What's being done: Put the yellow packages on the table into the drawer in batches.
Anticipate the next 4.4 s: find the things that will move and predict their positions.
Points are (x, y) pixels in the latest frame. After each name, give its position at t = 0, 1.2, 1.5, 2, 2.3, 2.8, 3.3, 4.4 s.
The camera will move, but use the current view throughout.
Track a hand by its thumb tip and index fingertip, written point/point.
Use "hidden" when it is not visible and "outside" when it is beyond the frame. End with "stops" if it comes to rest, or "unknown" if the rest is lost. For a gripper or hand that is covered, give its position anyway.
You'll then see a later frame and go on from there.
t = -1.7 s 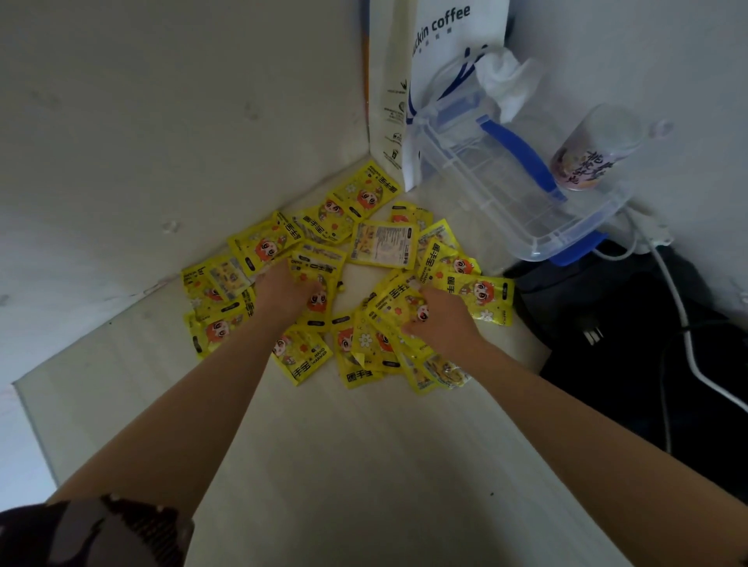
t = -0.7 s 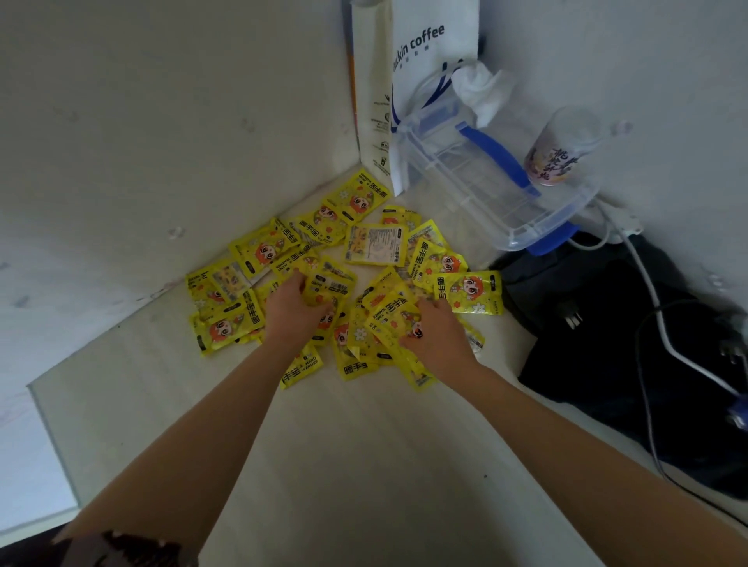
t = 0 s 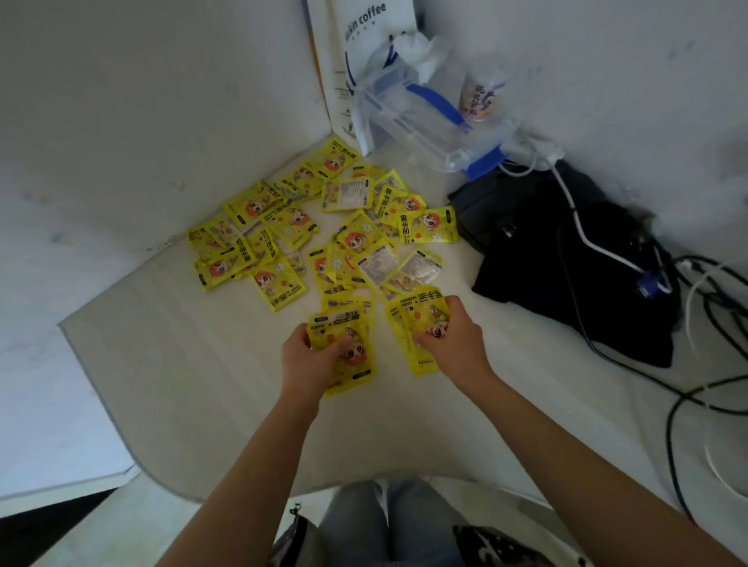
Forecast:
bunch of yellow packets: (344, 347) outside outside outside outside outside outside outside
bunch of yellow packets: (422, 327) outside outside outside outside outside outside outside
left hand: (352, 339)/(335, 331) outside outside outside outside outside outside outside
right hand: (412, 334)/(432, 310) outside outside outside outside outside outside outside

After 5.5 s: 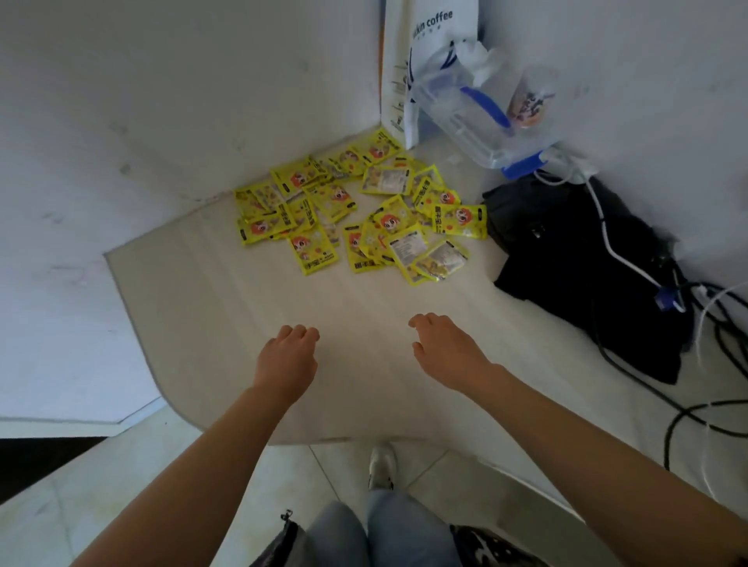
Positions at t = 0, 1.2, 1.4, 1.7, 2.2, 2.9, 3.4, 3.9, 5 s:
bunch of yellow packets: (313, 249) (304, 254) (294, 255) (294, 254) (258, 205) (255, 212) (251, 214) (265, 222) (284, 283)
bunch of yellow packets: (441, 261) (435, 266) (431, 268) (413, 262) (413, 254) (404, 246) (401, 214) (399, 223) (405, 272)
left hand: (305, 353)/(314, 333) (282, 264)/(304, 252) (281, 268)/(296, 258) (296, 256)/(303, 252) (250, 197)/(250, 189) (263, 209)/(242, 211) (263, 213)/(251, 210) (277, 222)/(267, 218) (292, 280)/(278, 279)
right hand: (418, 338)/(414, 322) (450, 269)/(441, 249) (438, 273)/(432, 257) (409, 271)/(415, 258) (406, 255)/(424, 244) (396, 250)/(410, 238) (396, 215)/(409, 201) (391, 227)/(415, 214) (402, 273)/(421, 262)

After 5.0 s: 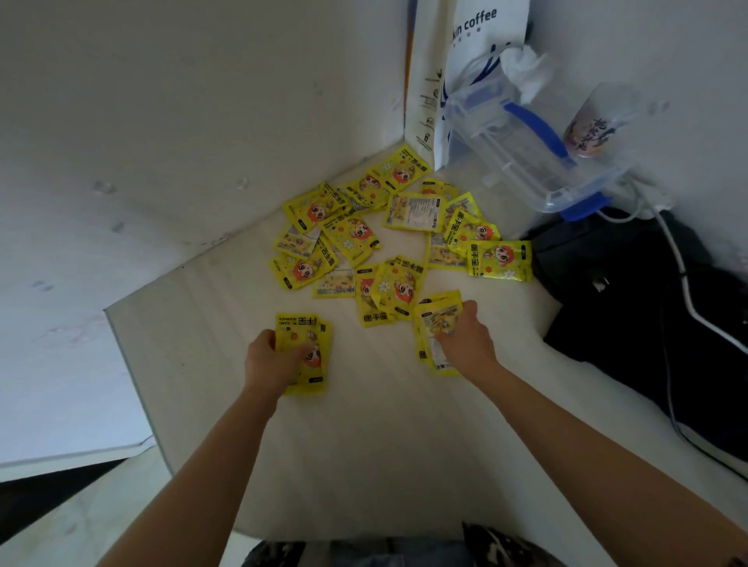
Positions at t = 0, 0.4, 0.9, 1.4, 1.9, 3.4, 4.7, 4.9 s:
bunch of yellow packets: (303, 352) (357, 415) outside outside outside outside hidden hidden
bunch of yellow packets: (439, 332) (466, 418) outside outside outside outside hidden hidden
left hand: (312, 346)/(296, 345) (369, 407)/(355, 400) outside outside outside outside outside outside
right hand: (437, 332)/(458, 317) (461, 417)/(486, 405) outside outside outside outside outside outside

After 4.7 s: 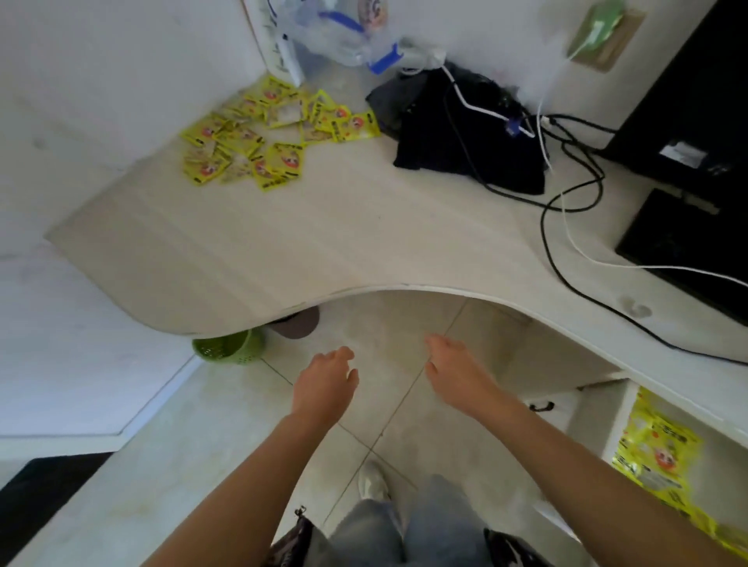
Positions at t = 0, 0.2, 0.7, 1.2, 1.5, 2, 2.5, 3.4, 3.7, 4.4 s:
bunch of yellow packets: (278, 165) (278, 165) (278, 165) (285, 165) (290, 172) (293, 181) (285, 193) (282, 189) (265, 167) (254, 154)
bunch of yellow packets: (356, 125) (356, 125) (356, 125) (358, 128) (357, 138) (356, 154) (333, 135) (331, 145) (317, 136) (292, 126)
left hand: (355, 363)/(353, 351) (316, 318)/(313, 310) (295, 226)/(284, 225) (290, 162)/(279, 156) (288, 154)/(268, 143) (289, 170)/(282, 143) (284, 178)/(268, 162) (274, 174)/(262, 167) (264, 154)/(246, 132) (254, 134)/(235, 135)
right hand: (431, 358)/(429, 342) (396, 308)/(396, 298) (356, 194)/(352, 187) (347, 136)/(345, 131) (353, 123)/(348, 113) (350, 140)/(352, 131) (321, 120)/(333, 114) (323, 134)/(316, 108) (305, 121)/(309, 117) (282, 112)/(287, 104)

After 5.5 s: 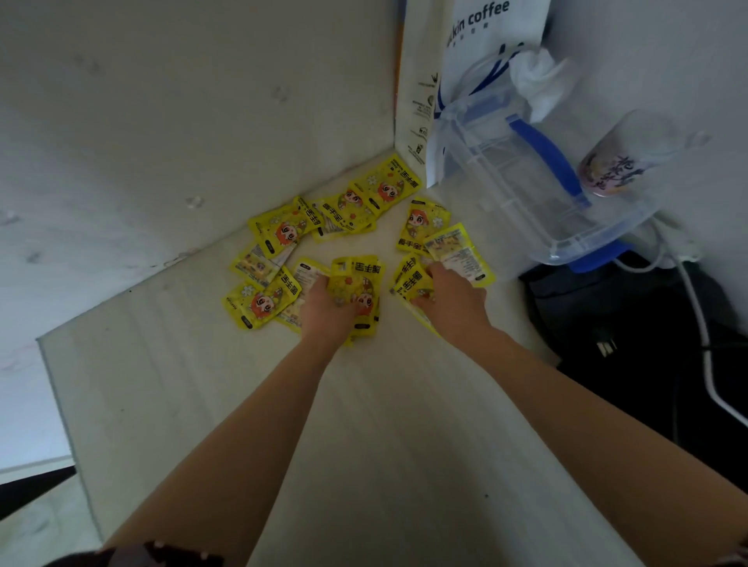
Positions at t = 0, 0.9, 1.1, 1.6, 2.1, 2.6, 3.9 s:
bunch of yellow packets: (354, 297) (376, 541) outside outside outside outside outside
bunch of yellow packets: (421, 290) outside outside outside outside outside outside
left hand: (367, 303)/(343, 283) (394, 566)/(365, 534) outside outside outside outside outside
right hand: (416, 292)/(427, 271) outside/(490, 543) outside outside outside outside outside

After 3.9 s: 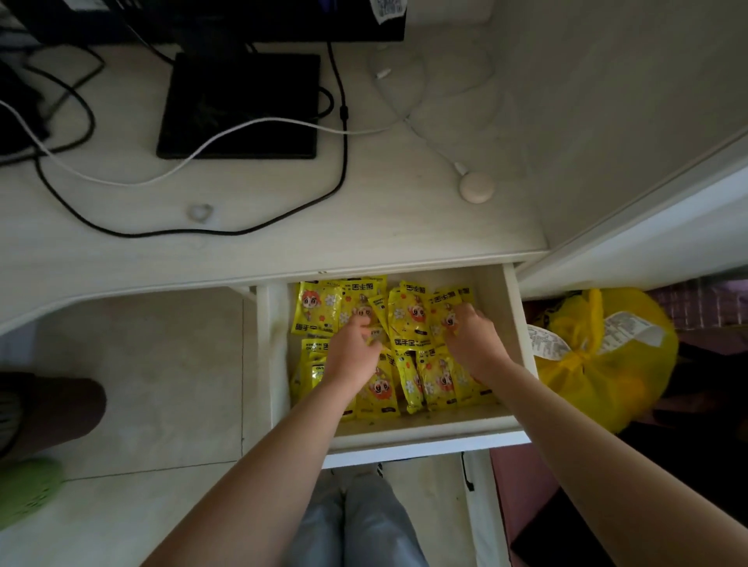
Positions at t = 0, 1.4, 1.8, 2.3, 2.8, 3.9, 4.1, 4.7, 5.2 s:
left hand: (379, 339)/(369, 318) outside outside outside outside outside outside outside outside
right hand: (448, 330)/(456, 311) outside outside outside outside outside outside outside outside

